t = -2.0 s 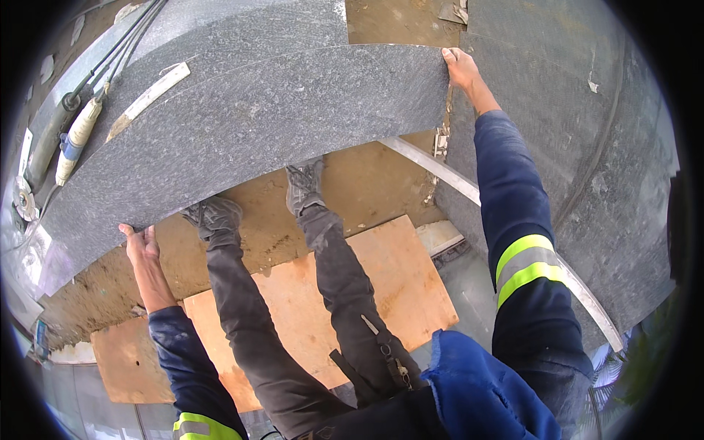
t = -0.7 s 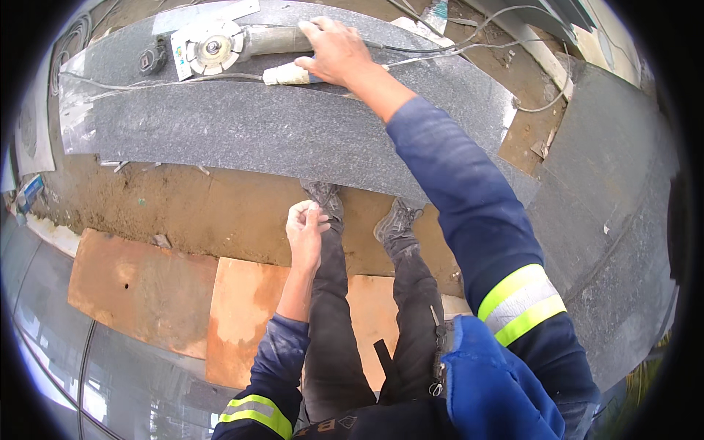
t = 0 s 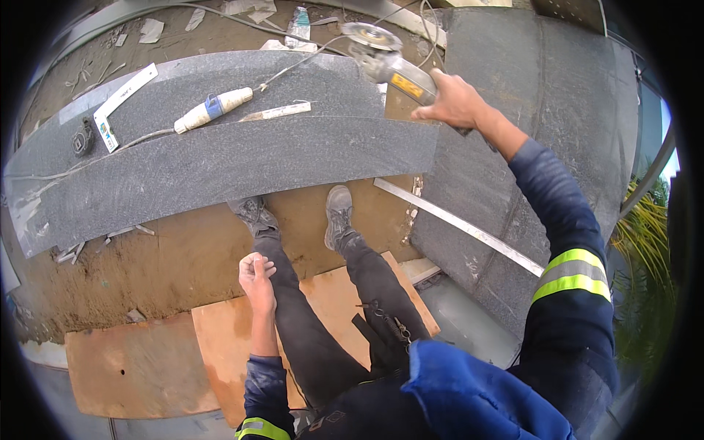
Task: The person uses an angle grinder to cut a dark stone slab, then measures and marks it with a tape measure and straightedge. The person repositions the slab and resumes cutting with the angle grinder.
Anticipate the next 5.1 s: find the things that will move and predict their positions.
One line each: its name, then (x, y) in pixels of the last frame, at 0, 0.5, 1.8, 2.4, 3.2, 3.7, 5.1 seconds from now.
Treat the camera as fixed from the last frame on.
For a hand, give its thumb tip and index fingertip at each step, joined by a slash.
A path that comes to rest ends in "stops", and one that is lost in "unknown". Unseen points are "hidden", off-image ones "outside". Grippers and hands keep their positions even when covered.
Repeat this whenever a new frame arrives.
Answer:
corded angle grinder: (405, 77) (449, 226) (472, 236) (440, 225) (327, 219) (338, 186) (371, 204)
long metal straightedge: (468, 227) (468, 227) (468, 227) (468, 227) (505, 290) (475, 322) (451, 326)
left hand: (256, 255)/(259, 255) (391, 246)/(383, 240) (466, 26)/(468, 22) (443, 213)/(420, 204) (411, 198)/(401, 197) (428, 182)/(417, 186) (449, 195)/(440, 200)
right hand: (419, 110)/(435, 88) (455, 245)/(452, 236) (478, 259)/(475, 244) (462, 242)/(456, 230) (502, 283)/(497, 268) (454, 302)/(452, 301) (445, 307)/(441, 297)

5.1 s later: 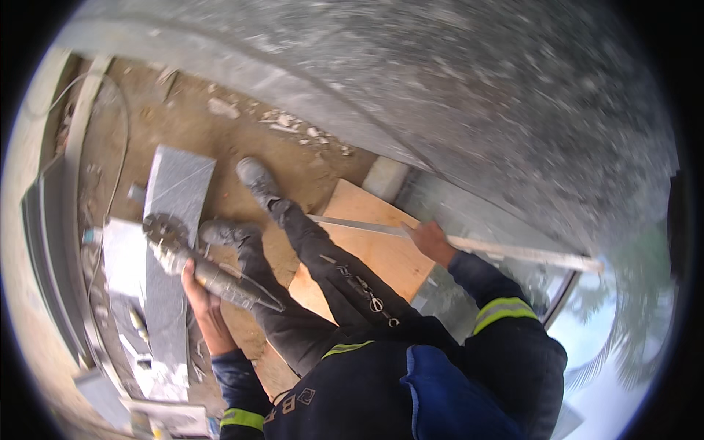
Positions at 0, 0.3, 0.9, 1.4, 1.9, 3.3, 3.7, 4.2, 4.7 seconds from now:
corded angle grinder: (207, 275) (213, 273) (205, 246) (177, 224) (164, 221) (206, 204) (215, 205) (221, 218) (180, 255)
long metal straightedge: (451, 241) (430, 246) (326, 255) (249, 260) hidden (450, 271) (420, 240) (299, 141) (211, 74)
left hand: (186, 264)/(199, 256) (197, 263)/(203, 255) (190, 241)/(196, 234) (157, 248)/(162, 217) (143, 243)/(145, 220) (169, 208)/(184, 184) (184, 211)/(197, 188) (195, 227)/(202, 204) (158, 279)/(162, 247)
right hand: (413, 235)/(401, 224) (366, 236)/(356, 204) (237, 255)/(216, 224) (209, 227)/(195, 206) (198, 218)/(182, 200) (415, 272)/(417, 264) (423, 256)/(427, 247) (316, 172)/(324, 161) (197, 79)/(201, 67)

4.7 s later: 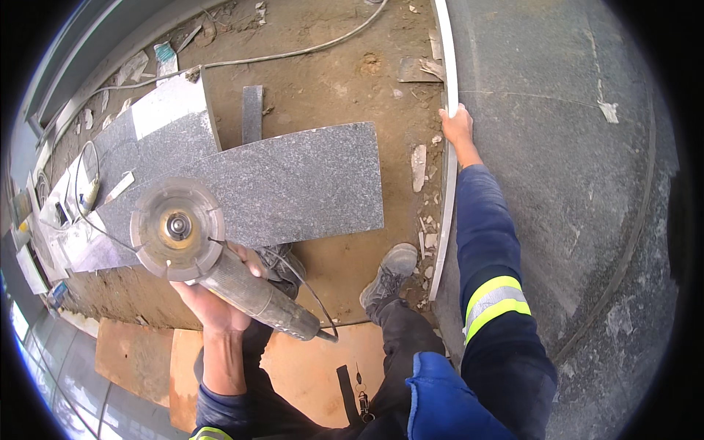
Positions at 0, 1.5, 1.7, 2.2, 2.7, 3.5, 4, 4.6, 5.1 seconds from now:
corded angle grinder: (233, 280) (310, 224) (313, 228) (307, 226) (307, 214) (268, 190) (270, 184) stops
long metal straightedge: (452, 126) (464, 156) stops
left hand: (165, 262)/(219, 235) (248, 226)/(297, 197) (253, 225)/(302, 200) (250, 220)/(280, 195) (273, 211)/(304, 195) (259, 191)/(263, 173) (257, 189)/(263, 168) stops
right hand: (440, 111)/(453, 108) (342, 259)/(352, 231) (341, 265)/(354, 237) (338, 262)/(349, 235) (337, 249)/(345, 217) (314, 238)/(294, 198) (312, 231)/(291, 192) stops

